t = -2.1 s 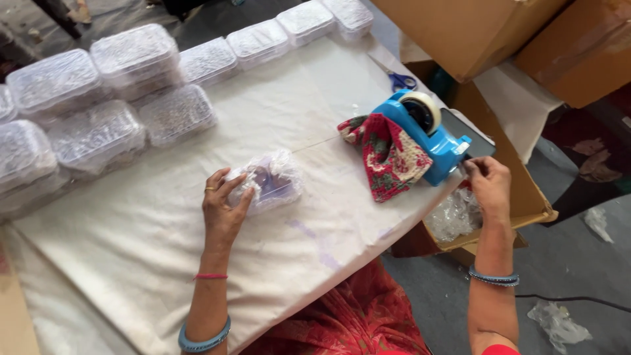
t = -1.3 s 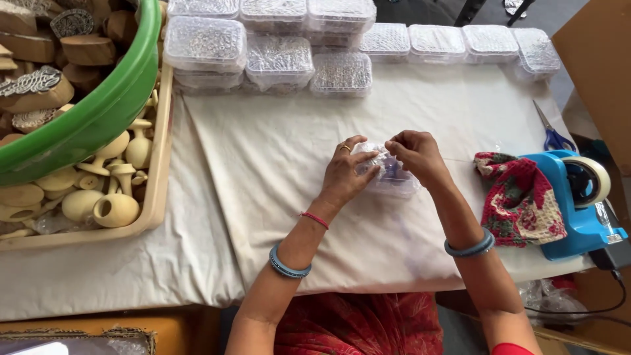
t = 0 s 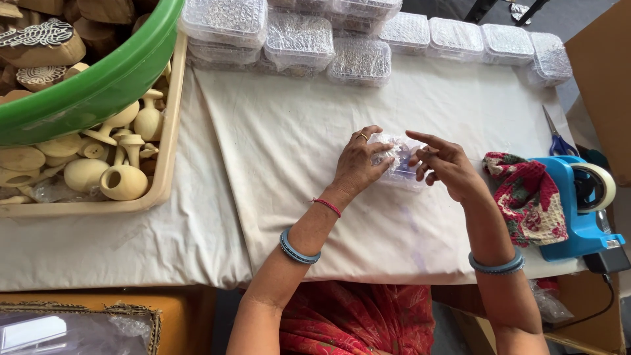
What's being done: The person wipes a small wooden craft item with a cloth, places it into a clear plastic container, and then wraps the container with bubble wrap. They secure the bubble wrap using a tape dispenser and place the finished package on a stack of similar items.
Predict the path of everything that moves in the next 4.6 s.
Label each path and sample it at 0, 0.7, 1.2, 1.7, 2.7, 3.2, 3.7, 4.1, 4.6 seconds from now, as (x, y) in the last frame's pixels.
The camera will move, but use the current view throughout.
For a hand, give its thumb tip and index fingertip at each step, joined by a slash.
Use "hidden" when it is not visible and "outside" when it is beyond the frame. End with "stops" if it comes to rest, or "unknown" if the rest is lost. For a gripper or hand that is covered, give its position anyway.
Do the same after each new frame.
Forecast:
left hand: (392, 161)/(391, 149) (392, 161)/(391, 150) (392, 160)/(390, 148) (391, 161)/(389, 151) (392, 162)/(388, 162) (393, 162)/(388, 159) (393, 159)/(389, 158) (395, 156)/(389, 156) (398, 181)/(394, 159)
right hand: (420, 152)/(410, 134) (406, 154)/(401, 145) (396, 156)/(400, 147) (402, 152)/(397, 143) (438, 115)/(427, 110) (394, 141)/(402, 131) (428, 124)/(431, 117) (399, 177)/(399, 166) (443, 171)/(451, 156)

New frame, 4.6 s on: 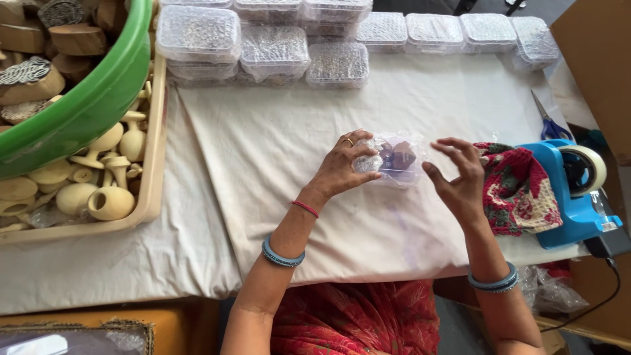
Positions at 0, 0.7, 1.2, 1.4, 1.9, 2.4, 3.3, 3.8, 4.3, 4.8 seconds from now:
left hand: (380, 179)/(374, 157) (382, 173)/(373, 156) (380, 173)/(395, 156) (380, 172)/(393, 158) stops
right hand: (421, 165)/(428, 150) (400, 153)/(402, 151) (398, 185)/(389, 170) (431, 176)/(429, 166) (405, 179)/(409, 175) (424, 169)/(424, 161) (405, 182)/(405, 165) (406, 179)/(407, 172) (399, 184)/(398, 176) (406, 176)/(413, 172)

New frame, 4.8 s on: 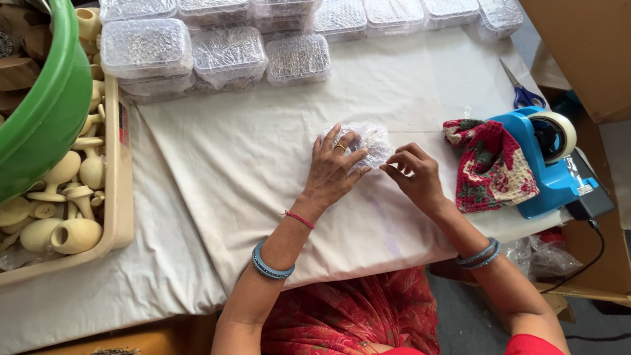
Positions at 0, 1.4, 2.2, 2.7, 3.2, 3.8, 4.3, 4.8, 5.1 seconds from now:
right hand: (382, 167)/(389, 162) (602, 190)/(606, 185) (599, 218)/(603, 217) (435, 219)/(443, 212) (367, 179)/(382, 173) (377, 171)/(378, 155) (371, 158)/(372, 153) (379, 159)/(367, 117) (377, 126)/(381, 100)

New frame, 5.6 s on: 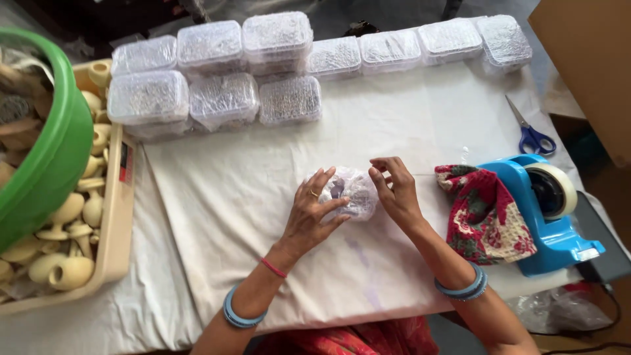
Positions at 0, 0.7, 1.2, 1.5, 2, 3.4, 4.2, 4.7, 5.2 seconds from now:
right hand: (371, 169)/(370, 161) (359, 189)/(343, 177) (586, 242)/(587, 235) (613, 250)/(616, 242) (599, 236)/(598, 235) (457, 238)/(460, 226) (355, 165)/(365, 167) (357, 173)/(366, 167) (354, 182)/(380, 172)

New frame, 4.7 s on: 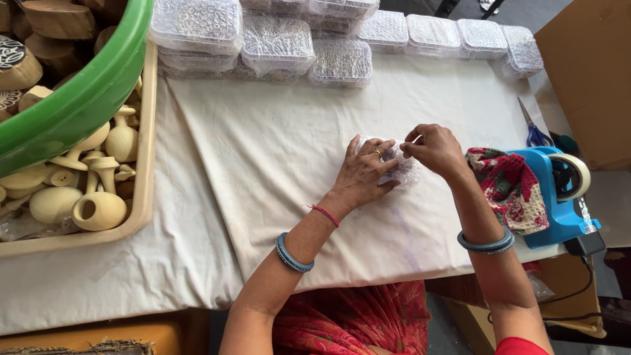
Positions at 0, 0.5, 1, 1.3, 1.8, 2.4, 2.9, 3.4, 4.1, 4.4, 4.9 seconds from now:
right hand: (404, 146)/(409, 143) (399, 155)/(422, 150) (437, 161)/(448, 141) (489, 209)/(491, 198) (624, 237)/(629, 231) (590, 221)/(592, 218) (599, 246)/(600, 246) (595, 248)/(599, 249) (416, 206)/(423, 202) (397, 186)/(405, 182) (395, 179)/(399, 167)

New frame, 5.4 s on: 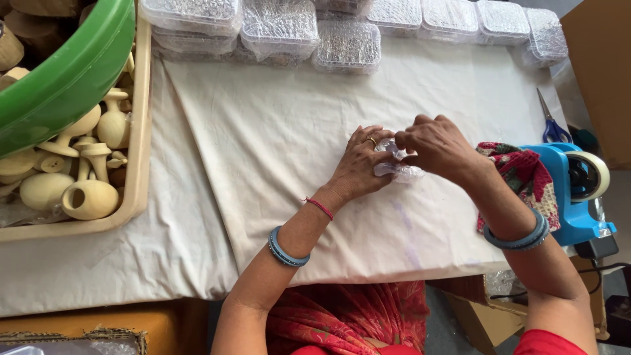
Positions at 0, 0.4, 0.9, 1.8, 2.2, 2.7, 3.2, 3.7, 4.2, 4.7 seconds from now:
clear plastic container in bubble wrap: (396, 158) (402, 154) (413, 154) (401, 156) (406, 150) (410, 146) (402, 148) (401, 142) (406, 140) (414, 119)
left hand: (394, 175)/(395, 158) (398, 177)/(398, 164) (407, 176)/(407, 121) (392, 156)/(376, 122) (394, 140)/(374, 130) (378, 124)/(375, 110) (394, 175)/(372, 111) (358, 122)/(351, 108) (330, 113)/(326, 99) (370, 123)/(362, 94)
right hand: (399, 164)/(405, 149) (406, 161)/(405, 118) (443, 125)/(439, 120) (419, 158)/(422, 137) (427, 152)/(430, 145) (446, 142)/(444, 136) (425, 151)/(418, 143) (430, 126)/(429, 107) (407, 162)/(432, 106) (430, 137)/(436, 112)

